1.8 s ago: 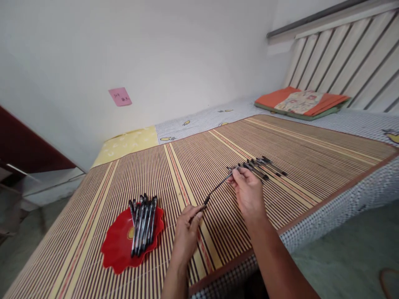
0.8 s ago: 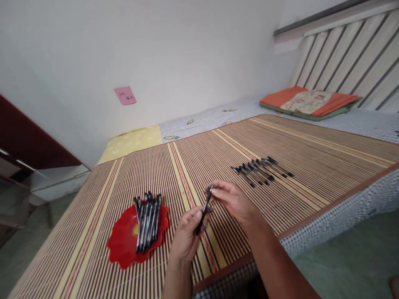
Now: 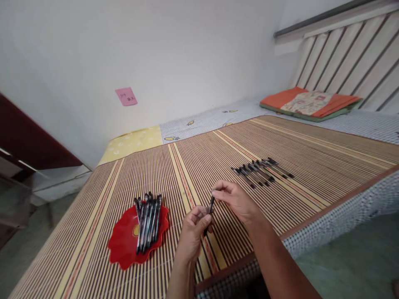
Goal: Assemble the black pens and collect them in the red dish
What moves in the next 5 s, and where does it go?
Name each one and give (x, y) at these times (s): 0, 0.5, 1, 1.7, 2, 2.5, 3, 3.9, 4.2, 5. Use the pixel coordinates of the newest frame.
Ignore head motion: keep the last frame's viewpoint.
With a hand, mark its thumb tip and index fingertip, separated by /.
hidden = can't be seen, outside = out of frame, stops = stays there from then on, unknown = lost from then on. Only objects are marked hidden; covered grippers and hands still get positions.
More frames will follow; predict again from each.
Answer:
black pen barrel: (208, 218) (209, 217) (209, 214) (203, 206) (200, 209) (204, 211) (209, 209) (191, 206) (137, 226) hidden
black and clear pen cap: (235, 170) (235, 170) (235, 170) (235, 170) (226, 171) (213, 173) (218, 178) (190, 191) (136, 208) hidden
left hand: (212, 215)/(210, 216) (213, 213)/(210, 217) (214, 212)/(211, 216) (208, 209)/(205, 210) (203, 206)/(201, 207) (206, 207)/(207, 206) (210, 209)/(212, 209) (192, 210)/(192, 209) (140, 224)/(136, 228) (181, 209)/(177, 205)
right hand: (211, 193)/(213, 192) (210, 191)/(215, 194) (210, 191)/(215, 195) (211, 182)/(208, 183) (235, 168)/(231, 168) (210, 177)/(209, 175) (217, 175)/(219, 175) (203, 190)/(203, 193) (208, 187)/(209, 191) (206, 194)/(205, 196)

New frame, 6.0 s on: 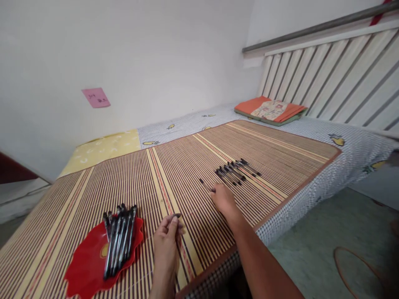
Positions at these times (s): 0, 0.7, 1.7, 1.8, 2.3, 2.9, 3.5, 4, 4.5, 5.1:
black pen barrel: (208, 188) (169, 214) (171, 221) (171, 221) (159, 222) (164, 221) (169, 220) (180, 220) (183, 221) (177, 233)
pen refill with tip: (223, 181) (223, 181) (215, 182) (212, 183) (170, 207) (173, 207) (179, 207) (201, 186) (199, 190) (178, 213)
left hand: (181, 216)/(179, 216) (175, 214)/(174, 214) (174, 217)/(173, 216) (174, 217)/(174, 217) (171, 215)/(169, 211) (178, 217)/(176, 219) (185, 217)/(183, 220) (183, 215)/(192, 217) (185, 217)/(192, 212) (180, 219)/(186, 229)
right hand: (211, 193)/(212, 192) (180, 221)/(180, 221) (224, 185)/(223, 184) (220, 186)/(218, 186) (172, 214)/(176, 214) (180, 200)/(178, 200) (180, 200)/(182, 198) (211, 173)/(214, 173) (208, 175)/(212, 174) (180, 208)/(180, 206)

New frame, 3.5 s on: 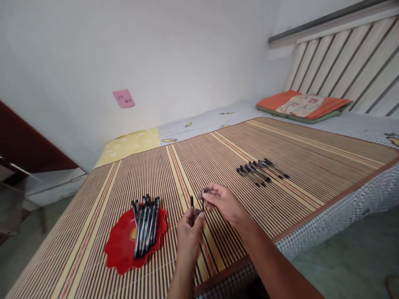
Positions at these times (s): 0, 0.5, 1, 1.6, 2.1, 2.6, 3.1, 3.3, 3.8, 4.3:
black pen barrel: (193, 213) (203, 214) (205, 215) (202, 225) (202, 223) (203, 223) (204, 223) (200, 221) (196, 217) (197, 218)
pen refill with tip: (203, 201) (226, 182) (225, 185) (203, 206) hidden hidden hidden hidden hidden hidden
left hand: (207, 212)/(204, 215) (206, 210)/(213, 213) (207, 212)/(214, 208) (203, 213)/(208, 223) (208, 214)/(206, 217) (207, 214)/(207, 219) (207, 213)/(206, 218) (206, 213)/(205, 217) (197, 207)/(198, 207) (198, 208)/(199, 208)
right hand: (202, 194)/(204, 193) (236, 170)/(238, 171) (233, 172)/(236, 172) (203, 202)/(202, 200) (203, 202)/(202, 196) (203, 200)/(200, 197) (201, 200)/(199, 200) (197, 200)/(201, 202) (231, 179)/(232, 172) (239, 178)/(238, 174)

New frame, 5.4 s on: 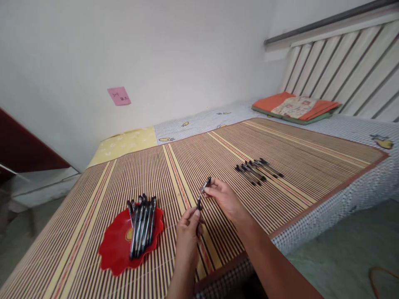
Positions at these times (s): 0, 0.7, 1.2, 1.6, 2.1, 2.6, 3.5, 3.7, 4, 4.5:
black pen barrel: (197, 214) (195, 216) (199, 217) (198, 217) (199, 214) (202, 220) (198, 216) (196, 216) (195, 216) (151, 220)
black and clear pen cap: (206, 184) (197, 200) (200, 200) (199, 200) (200, 200) (202, 201) (197, 200) (195, 200) (194, 200) (153, 204)
left hand: (200, 210)/(200, 209) (197, 211)/(193, 211) (200, 211)/(200, 212) (199, 212)/(197, 213) (201, 210)/(200, 215) (202, 211)/(203, 212) (201, 209)/(200, 205) (197, 208)/(200, 209) (196, 209)/(198, 211) (148, 214)/(146, 218)
right hand: (203, 189)/(205, 187) (196, 208)/(198, 205) (198, 203)/(197, 204) (193, 204)/(200, 208) (195, 203)/(194, 206) (198, 203)/(198, 204) (195, 206)/(195, 207) (195, 208)/(193, 207) (193, 209)/(194, 209) (194, 201)/(195, 206)

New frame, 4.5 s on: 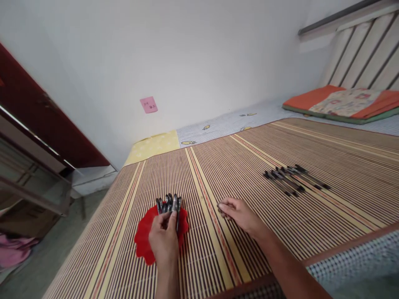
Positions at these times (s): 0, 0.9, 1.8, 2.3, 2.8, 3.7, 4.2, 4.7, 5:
black and clear pen cap: (179, 203) (186, 208) stops
black pen barrel: (278, 184) (278, 184) (278, 184) (278, 184) (278, 184) (267, 184) (256, 188) (215, 213) (218, 215)
left hand: (175, 211)/(173, 215) (219, 216)/(219, 219) (221, 217)/(221, 216) (217, 217)/(221, 217) (221, 215)/(224, 223) (224, 212)/(222, 228) (229, 213)/(224, 219) (214, 207)/(213, 207) (218, 208)/(218, 208)
right hand: (218, 205)/(219, 209) (215, 198)/(213, 217) (212, 203)/(218, 217) (213, 202)/(219, 218) (216, 196)/(210, 209) (275, 188)/(274, 187) (260, 192)/(258, 192) (241, 196)/(240, 196) (269, 187)/(272, 186)

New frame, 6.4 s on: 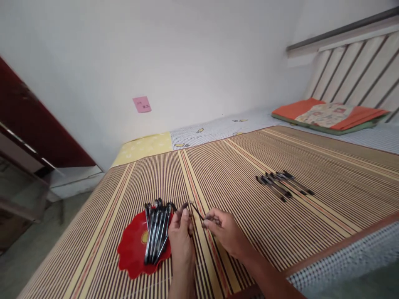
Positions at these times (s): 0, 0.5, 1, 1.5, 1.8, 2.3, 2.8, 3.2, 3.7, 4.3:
black pen barrel: (181, 220) (180, 220) (184, 219) (187, 220) (192, 219) (195, 220) (198, 220) (199, 220) (212, 222) (216, 222)
pen refill with tip: (198, 213) (197, 221) (198, 221) (201, 224) (204, 222) (209, 217) (214, 213) (215, 215) (241, 192) (241, 194)
left hand: (186, 208)/(185, 206) (189, 210)/(186, 212) (193, 212)/(189, 213) (199, 213)/(194, 211) (205, 215)/(201, 213) (208, 216)/(204, 214) (210, 218)/(208, 218) (197, 212)/(208, 218) (213, 217)/(220, 225) (215, 218)/(224, 219)
right hand: (205, 221)/(204, 223) (203, 228)/(200, 226) (203, 230)/(201, 232) (201, 232)/(202, 231) (203, 228)/(205, 225) (207, 223)/(208, 224) (211, 215)/(209, 214) (218, 204)/(218, 203) (251, 183)/(253, 183) (250, 184)/(252, 184)

